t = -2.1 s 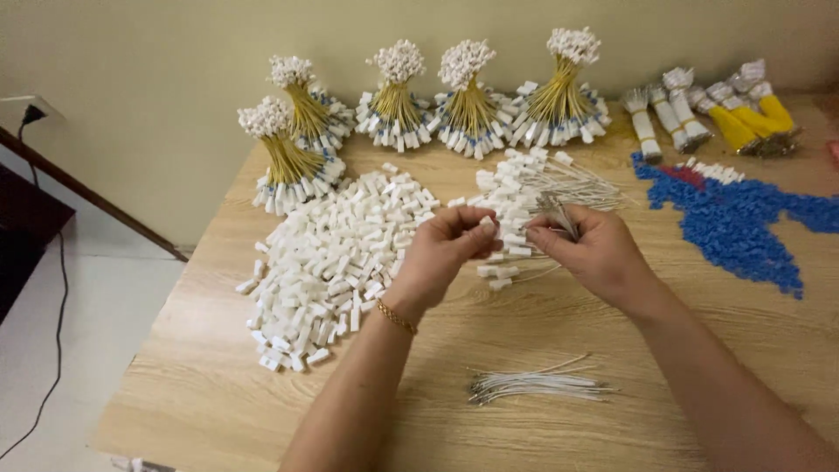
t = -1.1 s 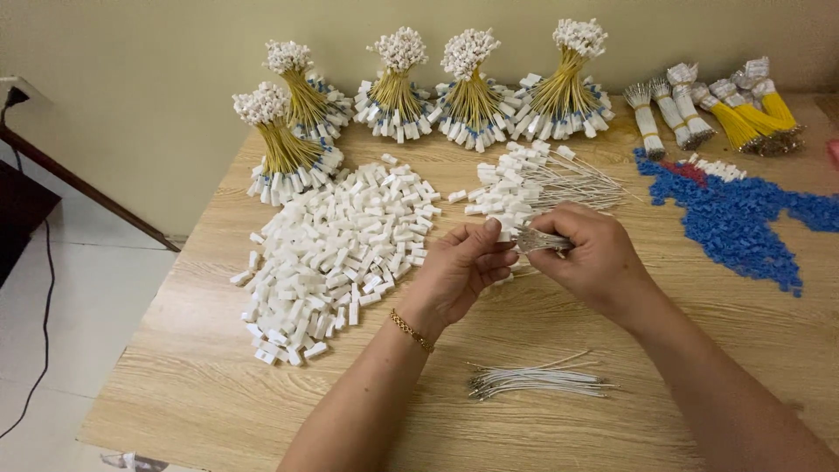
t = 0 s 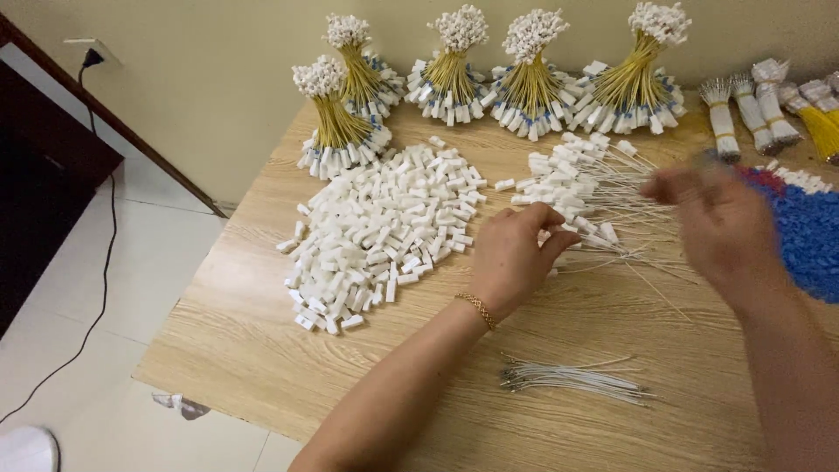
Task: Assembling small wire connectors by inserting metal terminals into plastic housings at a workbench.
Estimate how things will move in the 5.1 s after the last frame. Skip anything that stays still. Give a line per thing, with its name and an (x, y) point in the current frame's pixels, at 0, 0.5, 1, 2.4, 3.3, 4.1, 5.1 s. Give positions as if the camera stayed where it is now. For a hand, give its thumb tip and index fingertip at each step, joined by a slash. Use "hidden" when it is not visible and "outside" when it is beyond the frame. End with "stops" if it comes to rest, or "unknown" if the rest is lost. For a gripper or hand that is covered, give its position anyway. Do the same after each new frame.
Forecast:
bunch of white wires with metal terminals: (708, 177) (631, 195) (617, 205) (608, 217) (617, 219) (603, 220) (613, 207)
left hand: (578, 236)/(556, 225) (483, 196)/(478, 195) (552, 216)/(559, 211) (562, 226)/(569, 226) (555, 231)/(562, 211) (560, 235)/(567, 226) (444, 230)/(448, 221)
right hand: (654, 183)/(639, 195) (625, 201)/(620, 213) (604, 211)/(599, 227) (584, 234)/(582, 229) (593, 231)/(594, 227) (585, 234)/(601, 244) (598, 222)/(591, 218)

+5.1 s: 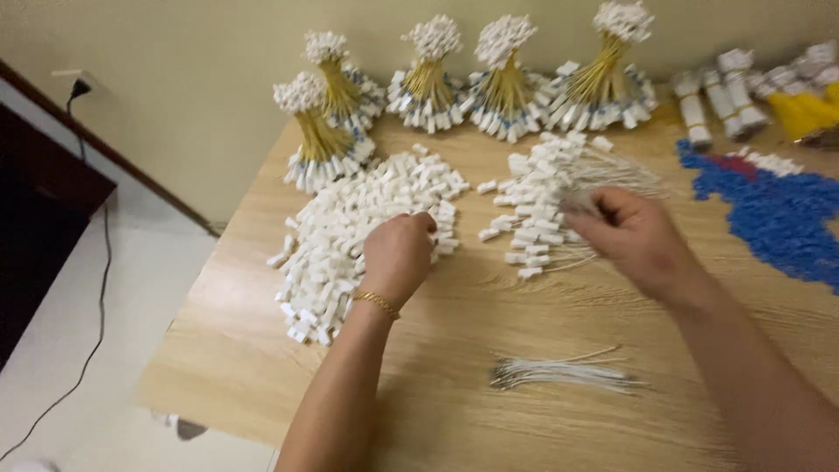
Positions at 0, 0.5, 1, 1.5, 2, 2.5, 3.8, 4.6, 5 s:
bunch of white wires with metal terminals: (586, 206) (588, 205) (584, 217) (586, 218) (575, 221) (565, 230) (587, 204) (579, 202) (584, 211)
white plastic connector housing: hidden (525, 225) (533, 226) (535, 227) (530, 225) (541, 232) hidden hidden hidden
left hand: (427, 238)/(430, 230) (521, 227)/(533, 212) (516, 223)/(532, 219) (514, 223)/(532, 219) (510, 217)/(524, 217) (526, 226)/(535, 225) (447, 246)/(452, 237) (541, 218)/(544, 213) (539, 221)/(546, 217)
right hand: (573, 221)/(567, 218) (567, 221)/(561, 221) (564, 230)/(570, 234) (565, 235)/(573, 235) (556, 238)/(569, 243) (557, 244)/(557, 229) (573, 213)/(574, 232) (572, 211)/(572, 234) (564, 223)/(563, 223)

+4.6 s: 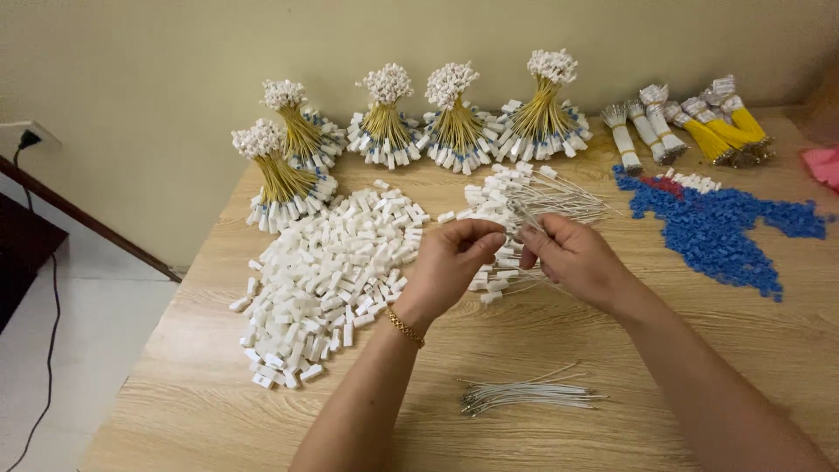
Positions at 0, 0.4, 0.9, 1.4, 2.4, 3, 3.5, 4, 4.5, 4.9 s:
bunch of white wires with metal terminals: (532, 223) (537, 230) (534, 232) (537, 231) (538, 228) (536, 224) (533, 237) stops
left hand: (499, 239)/(502, 234) (498, 242)/(505, 238) (478, 234)/(483, 224) (479, 236)/(481, 229) (493, 244)/(489, 237) (397, 270)/(399, 272) (492, 246)/(500, 240) (492, 249)/(498, 252) (485, 251)/(496, 237) (486, 252)/(495, 234)
right hand: (526, 231)/(529, 253) (520, 243)/(520, 243) (522, 245)/(519, 243) (522, 242)/(532, 249) (526, 241)/(529, 244) (533, 227)/(534, 230) (520, 248)/(518, 251) (519, 250)/(516, 250) (514, 256)/(518, 254) (521, 255)/(523, 250)

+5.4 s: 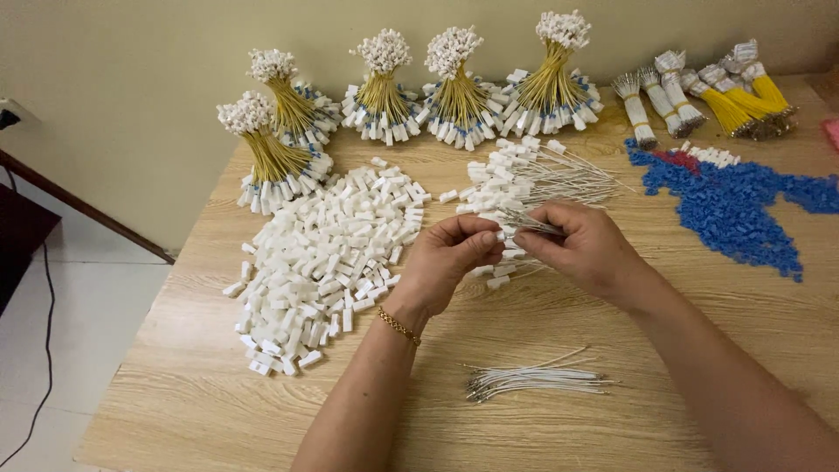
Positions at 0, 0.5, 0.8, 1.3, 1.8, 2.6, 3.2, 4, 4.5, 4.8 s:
bunch of white wires with metal terminals: (535, 223) (534, 229) (542, 201) (552, 190) (549, 210) (543, 221) (543, 221) (534, 227) (555, 189) (549, 195)
left hand: (488, 235)/(495, 229) (492, 233)/(499, 228) (503, 241)/(499, 233) (411, 235)/(408, 234) (465, 220)/(469, 213) (480, 222)/(486, 205) (482, 224)/(489, 212) (489, 230)/(490, 221) (403, 293)/(397, 273) (437, 245)/(430, 238)
right hand: (521, 242)/(524, 240) (516, 239)/(519, 241) (537, 220)/(532, 227) (550, 196)/(548, 200) (531, 221)/(529, 222) (523, 230)/(518, 231) (523, 236)/(531, 237) (518, 243)/(519, 236) (544, 200)/(541, 199) (545, 203)/(533, 196)

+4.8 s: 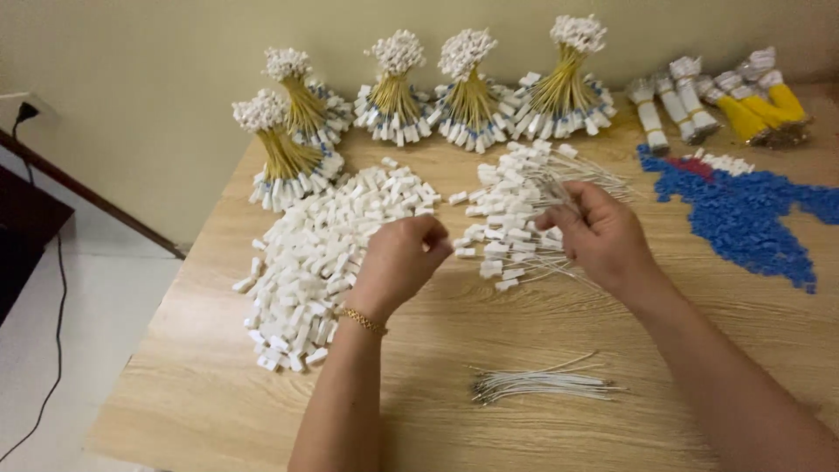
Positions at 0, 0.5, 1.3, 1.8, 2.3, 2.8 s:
bunch of white wires with metal terminals: (562, 198) (546, 222) (548, 223) stops
left hand: (449, 246)/(442, 238) (504, 229)/(512, 227) (506, 230)/(512, 229) (483, 220)/(494, 207) (485, 224)/(497, 209) (509, 227)/(522, 215)
right hand: (558, 206)/(547, 199) (536, 232)/(536, 233) (530, 239)/(526, 233) (533, 231)/(536, 235) (534, 235)/(538, 239) (540, 234)/(551, 235)

